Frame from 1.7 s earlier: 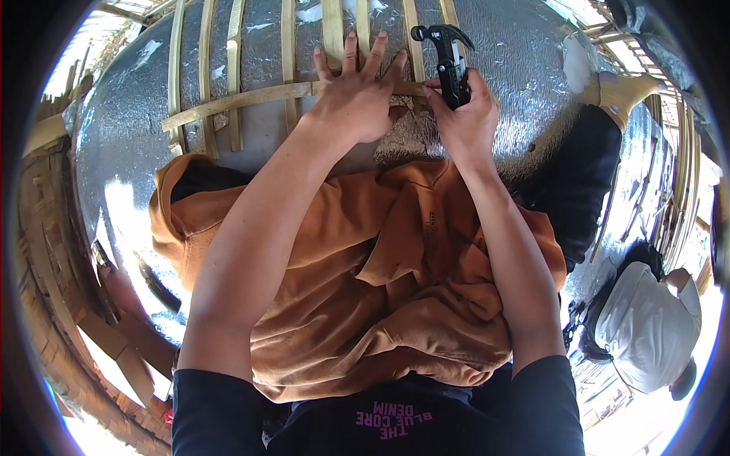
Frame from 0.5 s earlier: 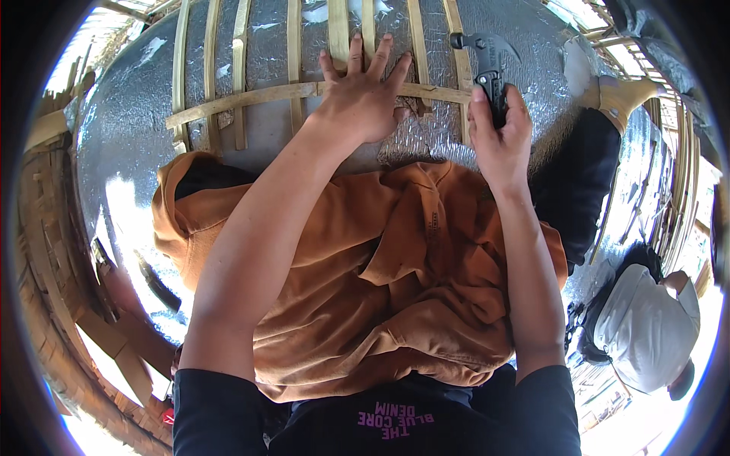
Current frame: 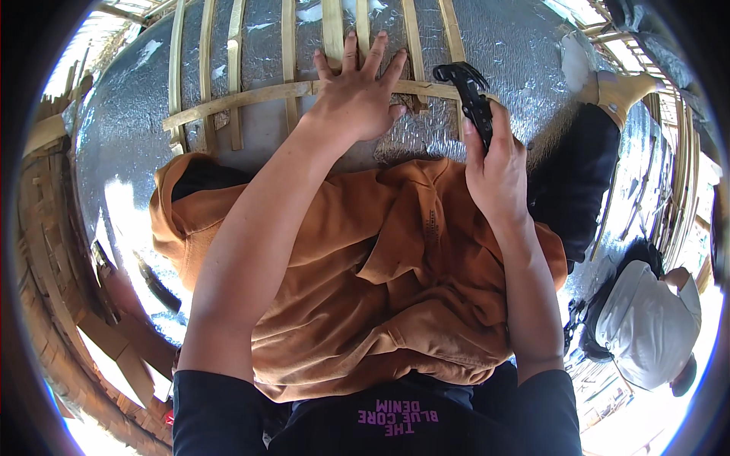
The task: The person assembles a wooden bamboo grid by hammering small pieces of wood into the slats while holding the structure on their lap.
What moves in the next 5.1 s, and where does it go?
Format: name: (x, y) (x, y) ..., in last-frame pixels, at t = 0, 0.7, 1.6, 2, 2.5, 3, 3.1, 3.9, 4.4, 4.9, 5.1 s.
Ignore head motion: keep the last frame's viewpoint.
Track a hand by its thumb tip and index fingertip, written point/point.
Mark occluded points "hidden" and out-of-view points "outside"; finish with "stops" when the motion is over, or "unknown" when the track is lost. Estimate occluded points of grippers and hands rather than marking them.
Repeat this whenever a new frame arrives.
black multitool claw hammer: (473, 99) (483, 98) (469, 86) (469, 86) (472, 87) (458, 108) (465, 105) (450, 113) (459, 108) (471, 117) (475, 118)
right hand: (465, 124)/(483, 103) (475, 118)/(490, 104) (452, 107)/(475, 92) (452, 107)/(474, 93) (461, 106)/(480, 91) (456, 131)/(474, 108) (455, 133)/(473, 110) (450, 138)/(473, 114) stops

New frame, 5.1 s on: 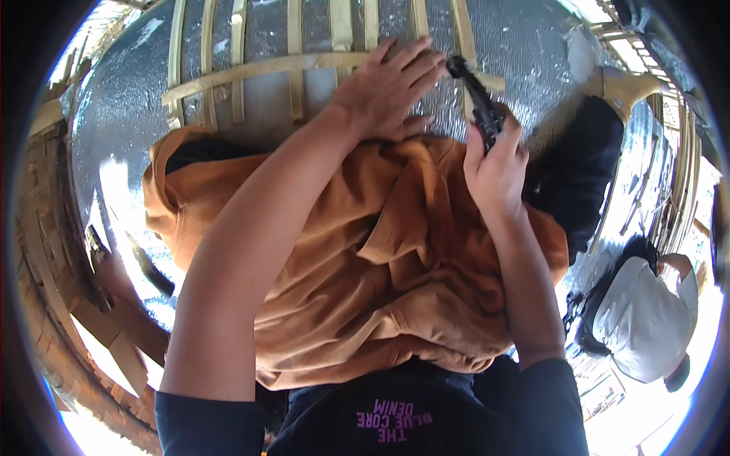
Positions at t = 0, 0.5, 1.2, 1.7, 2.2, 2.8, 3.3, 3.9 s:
black multitool claw hammer: (479, 98) (462, 92) (459, 88) (503, 76) (487, 76) (486, 77) (475, 87) (479, 87)
right hand: (458, 118)/(481, 96) (457, 114)/(475, 93) (459, 113)/(474, 95) (491, 92)/(504, 88) (475, 93)/(490, 84) (475, 94)/(490, 85) (467, 107)/(488, 83) (466, 111)/(486, 93)

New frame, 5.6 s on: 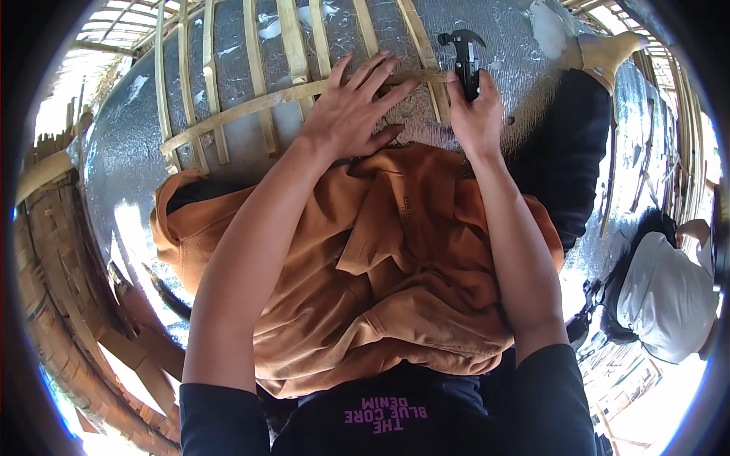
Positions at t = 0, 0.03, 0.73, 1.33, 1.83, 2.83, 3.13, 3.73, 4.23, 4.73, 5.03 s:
black multitool claw hammer: (467, 63) (466, 62) (459, 61) (460, 60) (460, 60) (485, 60) (545, 81) (585, 133) (569, 114) (529, 101) (533, 103)
bamboo slat grid: (276, 48) (276, 48) (276, 48) (276, 48) (276, 48) (275, 28) (269, 33) (265, 32) stops
left hand: (397, 124)/(413, 75) (397, 124)/(414, 76) (385, 114)/(393, 61) (390, 114)/(398, 61) (389, 113)/(397, 57) (361, 92)/(367, 57) (362, 90)/(363, 70) (360, 105)/(360, 82) (361, 127)/(358, 88) (371, 121)/(362, 90) (367, 119)/(358, 89)
right hand: (449, 77)/(464, 83) (449, 76)/(464, 83) (441, 77)/(457, 77) (441, 77)/(458, 77) (441, 76)/(458, 76) (465, 74)/(473, 84) (523, 84)/(528, 94) (576, 124)/(576, 131) (553, 112)/(554, 120) (514, 98)/(516, 108) (517, 99)/(517, 106)

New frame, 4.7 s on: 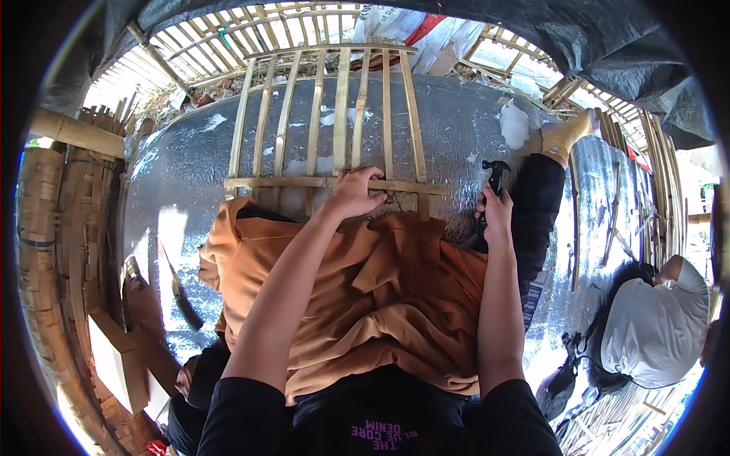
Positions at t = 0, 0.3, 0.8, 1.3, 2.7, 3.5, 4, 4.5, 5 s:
black multitool claw hammer: (495, 184) (498, 185) (518, 197) (511, 193) (459, 183) (448, 185) stops
left hand: (383, 198)/(379, 175) (380, 197)/(376, 174) (388, 198)/(383, 179) (386, 197)/(380, 177) (386, 205)/(375, 179) (385, 186)/(373, 184) (392, 186)/(375, 180) stops
right hand: (484, 182)/(486, 190) (486, 183)/(487, 189) (508, 198)/(509, 204) (501, 195)/(503, 201) (446, 197)/(458, 200) (438, 198)/(448, 199) stops

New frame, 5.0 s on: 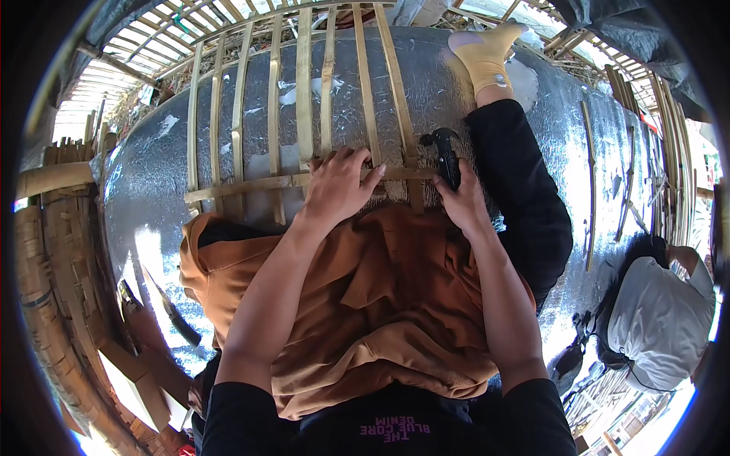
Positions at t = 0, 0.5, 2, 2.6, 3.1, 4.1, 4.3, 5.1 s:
black multitool claw hammer: (447, 157) (448, 156) (447, 156) (448, 156) (425, 178) (414, 193) (408, 194) (409, 190)
bamboo slat grid: (290, 96) (290, 98) (281, 111) stops
left hand: (379, 168)/(363, 161) (378, 169)/(363, 161) (375, 175)/(374, 169) stops
right hand: (435, 178)/(448, 170) (434, 179)/(446, 172) (437, 176)/(448, 171) (445, 170)/(455, 160) (427, 197)/(436, 175) (416, 207)/(427, 183) stops

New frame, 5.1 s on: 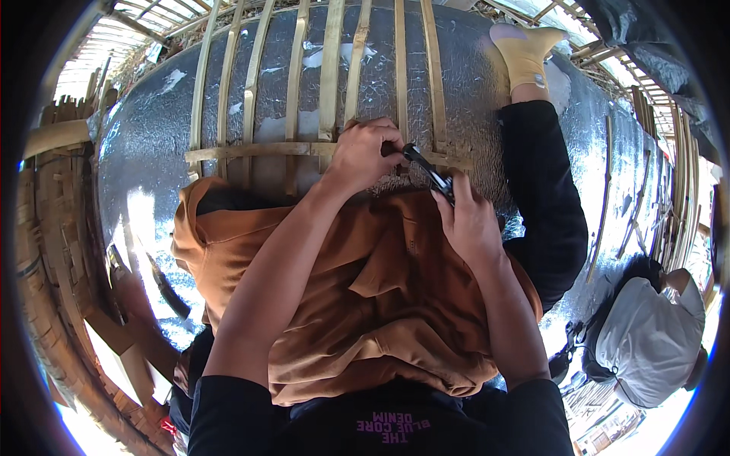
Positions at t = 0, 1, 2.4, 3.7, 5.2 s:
black multitool claw hammer: (433, 176) (469, 150) (454, 169) (442, 171) (443, 179)
right hand: (438, 195)/(448, 174) (460, 168)/(471, 162) (449, 188)/(460, 171) (442, 190)/(453, 172) (443, 193)/(455, 174)

